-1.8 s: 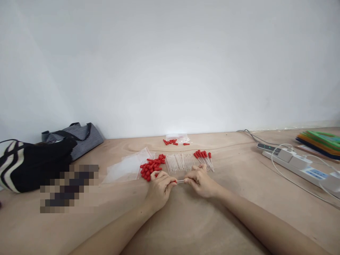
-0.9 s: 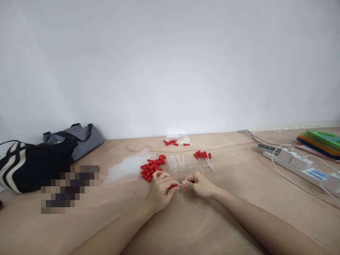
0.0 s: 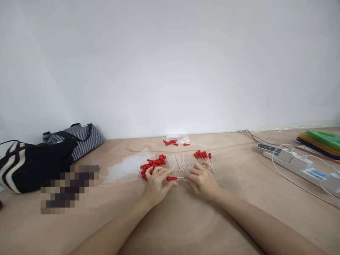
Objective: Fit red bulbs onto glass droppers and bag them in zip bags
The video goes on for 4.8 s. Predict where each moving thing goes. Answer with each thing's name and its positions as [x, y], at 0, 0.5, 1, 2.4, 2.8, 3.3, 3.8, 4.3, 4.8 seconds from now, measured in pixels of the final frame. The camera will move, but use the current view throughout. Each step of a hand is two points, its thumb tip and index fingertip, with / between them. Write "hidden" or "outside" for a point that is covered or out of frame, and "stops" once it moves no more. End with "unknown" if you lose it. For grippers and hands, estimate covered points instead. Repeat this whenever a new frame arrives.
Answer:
red rubber bulb: [172, 178] [193, 155] stops
glass dropper tube: [182, 178] [197, 162] hidden hidden hidden hidden hidden hidden hidden
left hand: [175, 182]/[174, 171] [164, 178]/[163, 176] [160, 175]/[161, 174] [168, 179]/[171, 182] [171, 179]/[172, 179] [172, 178]/[173, 178] [173, 180]/[173, 182] [175, 186]/[175, 188] [174, 182]/[173, 181]
right hand: [187, 178]/[187, 181] [198, 161]/[199, 164] [196, 160]/[197, 165] [185, 182]/[187, 181] [187, 175]/[187, 178] [185, 177]/[181, 178] [184, 179]/[182, 181] [183, 181]/[186, 190] [182, 181]/[183, 182]

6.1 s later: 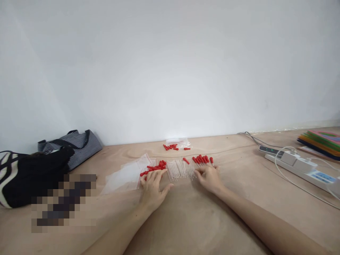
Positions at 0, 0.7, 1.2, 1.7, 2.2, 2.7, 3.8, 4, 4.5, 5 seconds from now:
red rubber bulb: [186, 161] [193, 159] stops
red rubber bulb: hidden hidden [157, 175] [173, 189] [174, 190] [173, 185] [176, 193] [176, 193] [173, 189] [173, 187]
left hand: [171, 184]/[168, 172] [162, 181]/[157, 180] [158, 177]/[158, 178] [169, 188]/[170, 190] [175, 189]/[177, 191] [174, 187]/[175, 187] [179, 193]/[179, 196] [180, 193]/[180, 197] [177, 190]/[177, 191] [177, 188]/[178, 189]
right hand: [196, 172]/[196, 178] [196, 166]/[197, 170] [195, 164]/[197, 169] [196, 189]/[199, 190] [191, 189]/[190, 191] [189, 187]/[189, 190] [188, 190]/[190, 197] [187, 190]/[188, 199] [190, 186]/[192, 192] [189, 187]/[188, 191]

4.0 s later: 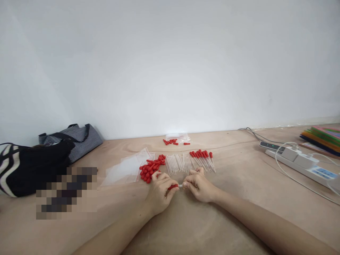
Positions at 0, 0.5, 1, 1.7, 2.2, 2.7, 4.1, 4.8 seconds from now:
red rubber bulb: [173, 186] [171, 182] [171, 181] [189, 155] stops
glass dropper tube: [181, 186] [181, 181] [181, 180] [193, 162] hidden hidden hidden hidden
red rubber bulb: hidden hidden hidden hidden [156, 164] [172, 182] [171, 180] [172, 179]
left hand: [178, 186]/[178, 190] [175, 183]/[175, 184] [175, 182]/[176, 183] [160, 171]/[157, 168] [157, 164]/[159, 163] [174, 183]/[176, 182] [171, 183]/[174, 182] [173, 182]/[177, 181]
right hand: [185, 183]/[186, 192] [187, 180]/[190, 186] [187, 180]/[186, 184] [195, 160]/[196, 162] [193, 160]/[193, 165] [193, 159]/[192, 163] [190, 179]/[191, 176] [189, 179]/[189, 182]

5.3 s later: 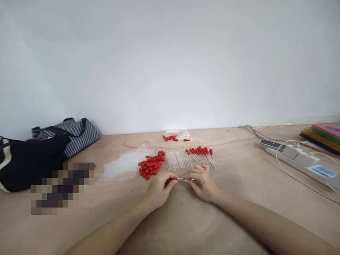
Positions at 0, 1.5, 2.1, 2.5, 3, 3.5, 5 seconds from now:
red rubber bulb: [172, 180] [172, 178] [191, 152] [191, 151] hidden hidden hidden
glass dropper tube: [182, 178] [181, 178] [196, 159] hidden hidden hidden hidden
red rubber bulb: hidden hidden hidden hidden [155, 169] [155, 170] [170, 173]
glass dropper tube: hidden hidden hidden hidden hidden [192, 152] [182, 173]
left hand: [175, 181]/[177, 182] [177, 179]/[177, 180] [166, 171]/[165, 162] [162, 170]/[162, 166] [158, 170]/[158, 167] [159, 170]/[156, 168] [170, 175]/[172, 175]
right hand: [186, 180]/[182, 181] [185, 177]/[187, 184] [195, 159]/[194, 164] [192, 155]/[196, 164] [190, 151]/[195, 158] [192, 153]/[198, 161] [189, 174]/[189, 177]

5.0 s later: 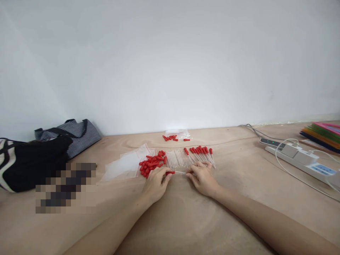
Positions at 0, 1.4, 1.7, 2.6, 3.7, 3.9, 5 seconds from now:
red rubber bulb: [170, 173] [172, 180] [172, 178] [188, 149] stops
glass dropper tube: [182, 173] [181, 179] [181, 177] [193, 157] hidden hidden hidden
red rubber bulb: hidden hidden hidden hidden hidden [157, 166] [174, 175]
left hand: [170, 174]/[172, 174] [177, 180]/[177, 183] [177, 178]/[176, 181] [166, 173]/[167, 169] [165, 173]/[166, 171] [160, 169]/[159, 165] [170, 176]/[175, 176]
right hand: [189, 174]/[189, 177] [184, 178]/[185, 185] [184, 176]/[185, 183] [196, 157]/[195, 161] [191, 159]/[192, 161] [192, 160]/[193, 163] [192, 177]/[183, 176]

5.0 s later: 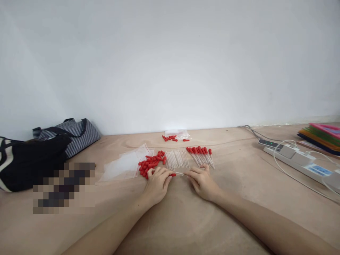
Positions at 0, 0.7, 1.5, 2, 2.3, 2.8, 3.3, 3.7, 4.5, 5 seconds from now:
red rubber bulb: [173, 175] [170, 176] [171, 182] [172, 182] [171, 181] [169, 177] [188, 152] stops
glass dropper tube: [182, 174] [179, 177] [180, 180] [180, 181] [180, 180] [180, 177] [192, 159] hidden hidden hidden
glass dropper tube: hidden hidden hidden hidden hidden hidden hidden hidden [187, 159] [181, 178]
left hand: [169, 176]/[174, 176] [172, 176]/[174, 178] [177, 183]/[175, 185] [179, 185]/[178, 183] [178, 183]/[178, 183] [175, 179]/[175, 178] [162, 170]/[162, 164] [163, 168]/[164, 167] [167, 183]/[169, 182] [170, 179]/[173, 180]
right hand: [191, 177]/[182, 176] [185, 180]/[179, 179] [184, 179]/[185, 185] [184, 177]/[184, 188] [182, 178]/[183, 189] [185, 178]/[183, 179] [193, 162]/[193, 161] [192, 160]/[192, 162] [189, 160]/[190, 165] [188, 180]/[188, 178]

